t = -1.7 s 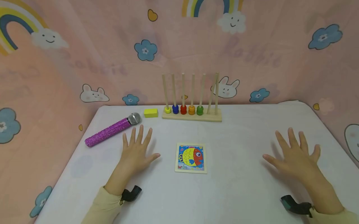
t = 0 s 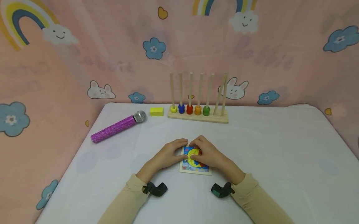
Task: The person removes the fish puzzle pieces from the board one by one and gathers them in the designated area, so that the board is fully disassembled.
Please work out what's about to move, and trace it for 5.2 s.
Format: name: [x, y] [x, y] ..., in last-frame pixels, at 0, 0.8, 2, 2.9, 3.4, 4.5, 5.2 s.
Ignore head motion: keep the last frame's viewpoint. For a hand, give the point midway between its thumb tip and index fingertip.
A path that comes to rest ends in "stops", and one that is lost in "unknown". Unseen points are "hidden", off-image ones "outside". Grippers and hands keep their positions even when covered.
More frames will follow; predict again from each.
blue and yellow corner puzzle piece: [188, 151] [188, 150] [189, 149] [215, 139] [237, 134] [241, 135] [240, 135]
right hand: [194, 151] [194, 150] [194, 148] [220, 136] [242, 132] [246, 134] [238, 129]

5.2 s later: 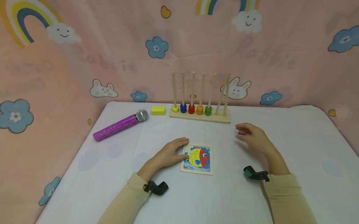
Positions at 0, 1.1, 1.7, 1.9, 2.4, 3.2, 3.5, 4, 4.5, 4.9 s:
yellow, red and blue edge puzzle piece: [197, 150] [197, 150] [197, 149] [197, 149] [197, 150] [197, 149] [197, 149] [207, 142] [230, 135] [248, 134]
right hand: [240, 130] [203, 148] [202, 151] [202, 151] [202, 150] [203, 149] [203, 148] [213, 142] [237, 134] [254, 132]

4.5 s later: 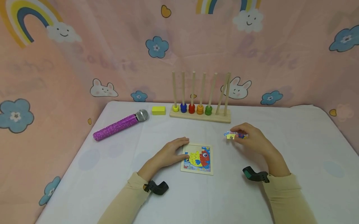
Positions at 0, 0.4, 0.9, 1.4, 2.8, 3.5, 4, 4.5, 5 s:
yellow, red and blue edge puzzle piece: [231, 135] [248, 134] [259, 136] [260, 137] hidden [260, 137] stops
right hand: [237, 134] [254, 132] [264, 134] [265, 136] [235, 132] [212, 147] [209, 151] stops

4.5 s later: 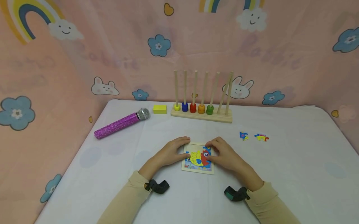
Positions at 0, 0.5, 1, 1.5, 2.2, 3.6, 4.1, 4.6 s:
blue and red corner puzzle piece: [207, 150] [207, 150] [207, 149] [208, 149] [220, 141] [278, 139] stops
right hand: [210, 151] [210, 151] [212, 149] [212, 147] [225, 139] [283, 137] [285, 136] [278, 133]

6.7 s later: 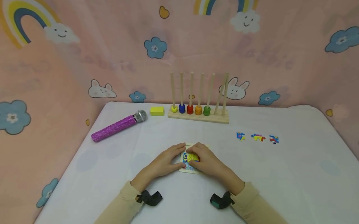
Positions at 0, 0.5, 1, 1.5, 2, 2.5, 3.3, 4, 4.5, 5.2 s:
yellow fish-tail puzzle piece with lettering: [188, 157] [188, 157] [189, 157] [189, 155] [197, 151] [223, 150] [242, 148] stops
right hand: [192, 156] [191, 157] [191, 156] [193, 154] [200, 151] [226, 149] [247, 147] [246, 148] [246, 146] [241, 144]

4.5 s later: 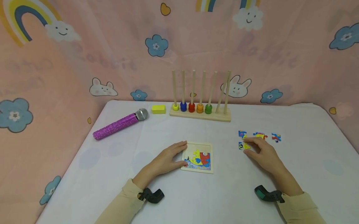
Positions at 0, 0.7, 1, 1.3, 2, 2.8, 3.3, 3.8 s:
right hand: [248, 145] [243, 143] [233, 146] [220, 148] [201, 153] stops

